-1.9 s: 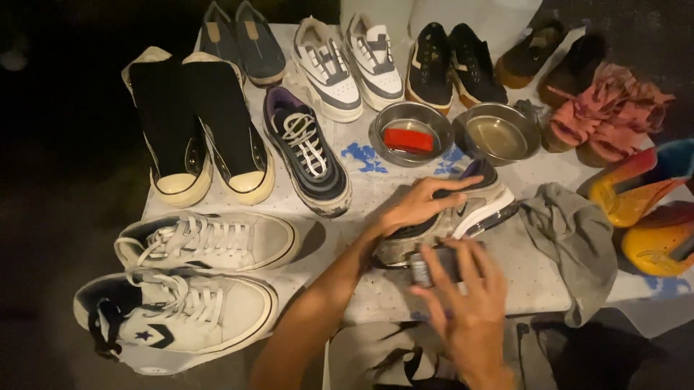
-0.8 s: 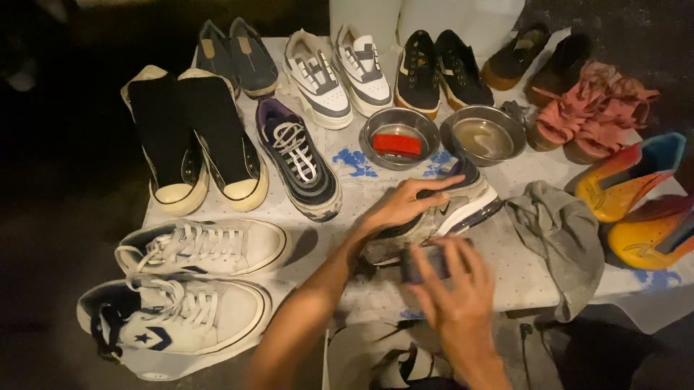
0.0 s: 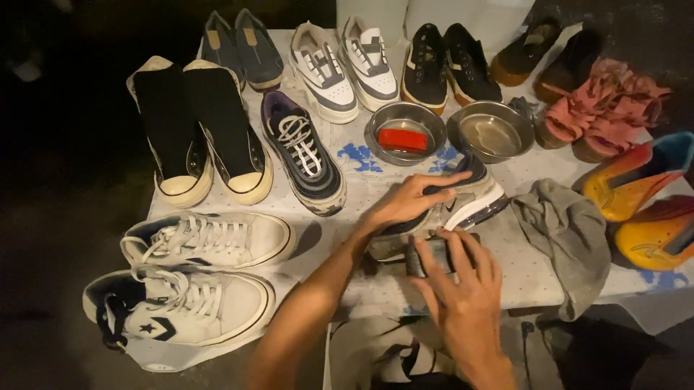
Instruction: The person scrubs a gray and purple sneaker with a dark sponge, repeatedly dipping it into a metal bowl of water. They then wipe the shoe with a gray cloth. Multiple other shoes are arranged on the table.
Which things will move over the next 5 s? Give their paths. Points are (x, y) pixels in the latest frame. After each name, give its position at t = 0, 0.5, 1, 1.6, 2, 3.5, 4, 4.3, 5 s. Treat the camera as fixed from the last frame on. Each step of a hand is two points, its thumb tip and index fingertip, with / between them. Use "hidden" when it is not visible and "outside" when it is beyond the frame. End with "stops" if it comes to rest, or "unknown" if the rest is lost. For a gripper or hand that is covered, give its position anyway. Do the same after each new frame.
dark sponge: (432, 257) (403, 267) (423, 265) (402, 267) (452, 252) (443, 259) (444, 255) (437, 262) (445, 267)
right hand: (416, 276)/(418, 244) (369, 293)/(378, 254) (411, 287)/(408, 246) (386, 288)/(393, 251) (431, 266)/(447, 237) (420, 280)/(429, 246) (421, 274)/(438, 241) (415, 283)/(429, 250) (418, 291)/(429, 252)

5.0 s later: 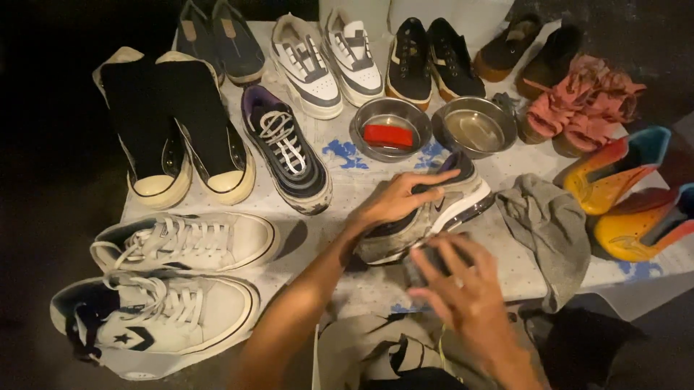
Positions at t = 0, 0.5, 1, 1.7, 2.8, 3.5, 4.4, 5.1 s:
dark sponge: (432, 264) (430, 267) (429, 267) (430, 269) (439, 261) (440, 261) (436, 265) (448, 259)
right hand: (405, 289)/(415, 250) (409, 294)/(413, 253) (407, 296)/(411, 253) (404, 296)/(413, 253) (412, 278)/(430, 245) (414, 273)/(435, 243) (409, 280)/(429, 248) (423, 278)/(445, 243)

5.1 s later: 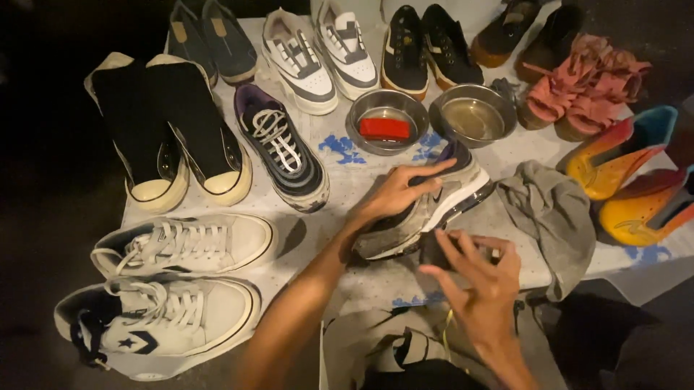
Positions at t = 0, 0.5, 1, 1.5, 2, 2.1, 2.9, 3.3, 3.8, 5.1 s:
dark sponge: (447, 252) (440, 262) (431, 265) (425, 275) (429, 271) (434, 262) (428, 272) (448, 253) (459, 246) (470, 212)
right hand: (423, 272)/(443, 237) (411, 271)/(429, 247) (404, 288)/(418, 250) (401, 294)/(413, 256) (402, 290)/(417, 252) (410, 278)/(427, 243) (399, 290)/(419, 251) (422, 271)/(439, 237) (431, 263)/(449, 229) (455, 230)/(459, 199)

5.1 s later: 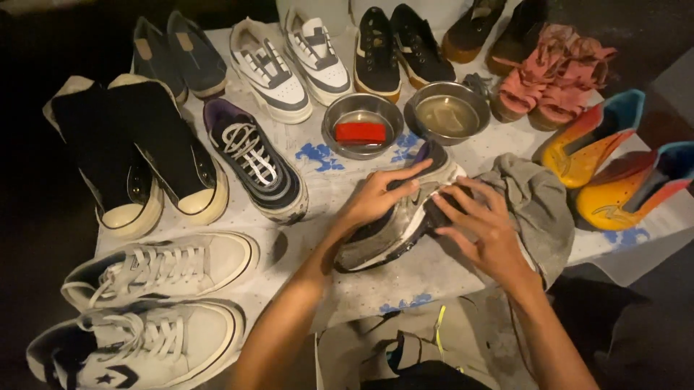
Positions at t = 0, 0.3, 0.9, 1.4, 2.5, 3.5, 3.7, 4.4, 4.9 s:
dark sponge: (447, 210) (463, 192) (440, 205) (458, 189) (460, 191) (476, 172) stops
right hand: (434, 229)/(434, 198) (451, 204)/(453, 176) (420, 225)/(425, 193) (450, 203)/(456, 171) (445, 204)/(450, 171) (475, 178)/(471, 156) (474, 176)/(471, 153) (479, 178)/(468, 151) (475, 185)/(473, 146)

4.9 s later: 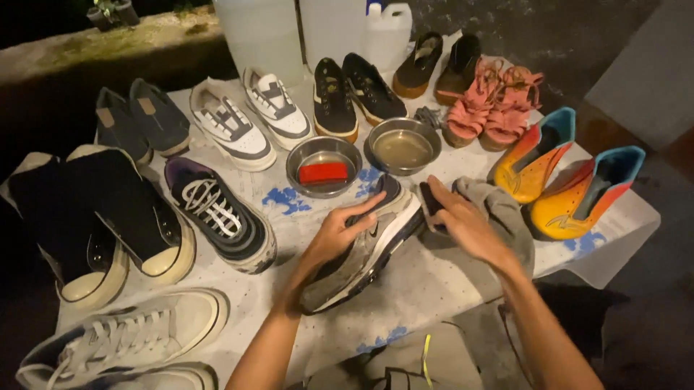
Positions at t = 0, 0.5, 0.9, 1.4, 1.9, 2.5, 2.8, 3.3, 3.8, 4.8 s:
gray and purple sneaker: (361, 249) (358, 246) (358, 246) (358, 246) (359, 245) (365, 262) (357, 266) (345, 271) (359, 261) (367, 249)
dark sponge: (433, 204) (427, 206) (427, 212) (416, 225) (417, 234) (317, 156) (311, 152) (305, 155) (316, 159) (324, 163)
left hand: (378, 217)/(385, 195) (374, 215)/(380, 192) (372, 215)/(379, 193) (375, 216)/(381, 194) (377, 216)/(382, 195) (385, 221)/(386, 210) (376, 224)/(373, 225) (373, 217)/(377, 213) (376, 221)/(385, 213) (379, 215)/(385, 196)
right hand: (431, 217)/(426, 179) (414, 222)/(416, 182) (400, 223)/(421, 191) (390, 231)/(415, 203) (397, 257)/(422, 216) (303, 152)/(334, 143) (304, 155)/(328, 144) (306, 159)/(324, 146) (329, 150)/(333, 148) (406, 126)/(406, 116)

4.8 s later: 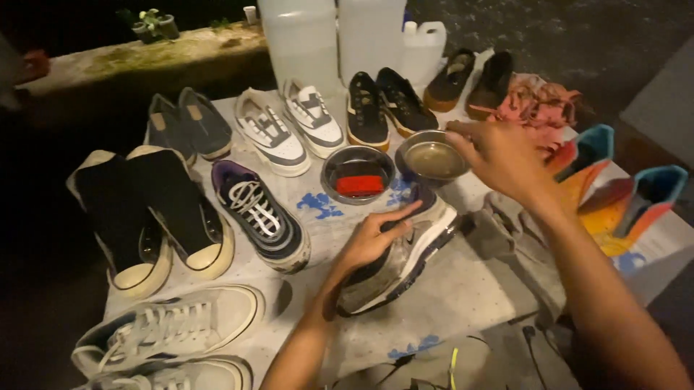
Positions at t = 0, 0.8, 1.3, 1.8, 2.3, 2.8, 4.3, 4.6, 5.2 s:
gray and purple sneaker: (401, 255) (396, 256) (389, 254) (385, 256) (388, 258) (400, 249) (403, 253) stops
gray cloth: (518, 233) (482, 236) (446, 241) (423, 250) (423, 257) (407, 279) (438, 301) (428, 309) (406, 345)
right hand: (447, 136)/(446, 127) (483, 209)/(478, 191) (441, 221)/(438, 207) (428, 251)/(418, 238) (425, 276)/(414, 261) (394, 307)/(389, 290) (433, 281)/(423, 259) (425, 296)/(409, 276) (419, 351)/(417, 364)

